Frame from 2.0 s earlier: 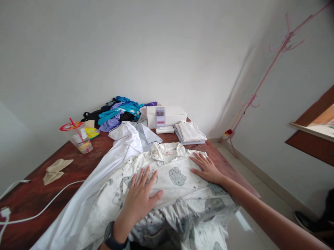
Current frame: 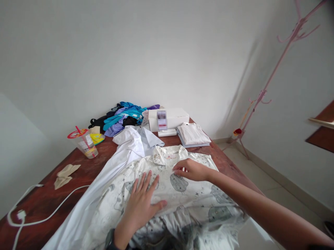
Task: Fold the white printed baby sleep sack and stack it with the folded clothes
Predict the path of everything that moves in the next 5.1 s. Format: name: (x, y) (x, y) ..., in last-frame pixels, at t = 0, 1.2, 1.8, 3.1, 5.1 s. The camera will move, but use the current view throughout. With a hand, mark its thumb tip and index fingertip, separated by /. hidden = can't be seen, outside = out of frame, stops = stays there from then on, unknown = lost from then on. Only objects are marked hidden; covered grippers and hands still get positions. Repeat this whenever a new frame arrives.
left hand: (163, 201)/(159, 176) (159, 195)/(157, 176) (160, 195)/(157, 176) (157, 193)/(155, 176) unknown
right hand: (176, 173)/(173, 173) (179, 167)/(180, 171) (179, 168)/(181, 172) (179, 170)/(182, 173) (179, 169)/(179, 173)

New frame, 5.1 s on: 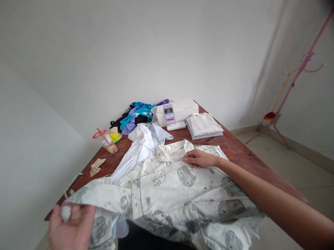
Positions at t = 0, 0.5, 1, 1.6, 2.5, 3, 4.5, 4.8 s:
white printed baby sleep sack: hidden hidden (176, 209) (193, 201) stops
right hand: (184, 160)/(186, 164) (183, 160)/(186, 164) (183, 160)/(186, 165) (186, 150)/(183, 150) (200, 151)/(198, 148) (203, 152)/(202, 148) unknown

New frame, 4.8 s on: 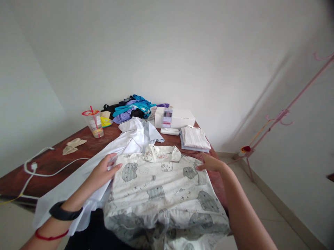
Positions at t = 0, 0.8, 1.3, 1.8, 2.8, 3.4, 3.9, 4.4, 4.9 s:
white printed baby sleep sack: (167, 206) (165, 204) (165, 201) (162, 195) (154, 188) (152, 187) (151, 193) (152, 189) (150, 188)
left hand: (123, 163)/(118, 156) (128, 157)/(127, 147) (157, 149)/(154, 145) (150, 135)/(152, 136) (167, 141)/(171, 150) (164, 153)/(166, 152) (161, 148)/(163, 147) unknown
right hand: (198, 168)/(194, 159) (197, 169)/(192, 160) (197, 169)/(192, 161) (189, 158)/(189, 158) (171, 143)/(175, 144) (167, 168)/(169, 159) outside/(185, 248) outside (188, 217)/(192, 222)

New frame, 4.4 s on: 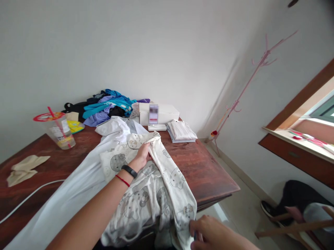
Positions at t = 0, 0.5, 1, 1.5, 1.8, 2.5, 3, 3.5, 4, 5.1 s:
white printed baby sleep sack: (154, 191) (155, 191) (155, 191) (156, 191) (156, 191) (161, 192) (175, 178) stops
right hand: (195, 247)/(191, 240) (196, 204)/(199, 207) (188, 204)/(196, 206) (194, 216)/(200, 214) (200, 212)/(207, 215) (210, 198)/(205, 196) (209, 152)/(205, 152) (212, 165)/(210, 160) (223, 174)/(221, 164) (213, 197)/(201, 177)

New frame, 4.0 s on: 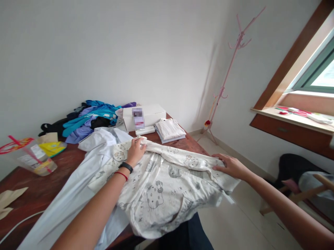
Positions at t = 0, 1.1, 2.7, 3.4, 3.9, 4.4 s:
white printed baby sleep sack: (170, 181) (167, 182) (167, 182) (162, 178) stops
left hand: (146, 145)/(145, 139) (150, 141)/(153, 137) unknown
right hand: (214, 167)/(211, 156) (204, 194)/(190, 176) (194, 159)/(194, 156) (185, 156)/(190, 156) (182, 152)/(184, 149) (185, 152)/(184, 147)

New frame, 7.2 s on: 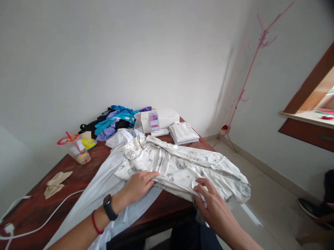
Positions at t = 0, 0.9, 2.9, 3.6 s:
white printed baby sleep sack: (184, 172) (186, 173) (189, 167) (189, 168)
left hand: (152, 180)/(159, 176) (132, 174)/(141, 173) (151, 144)/(155, 145) (149, 142)/(153, 141)
right hand: (198, 194)/(194, 193) (208, 213)/(206, 212) (235, 176)/(234, 179) (236, 175)/(238, 179)

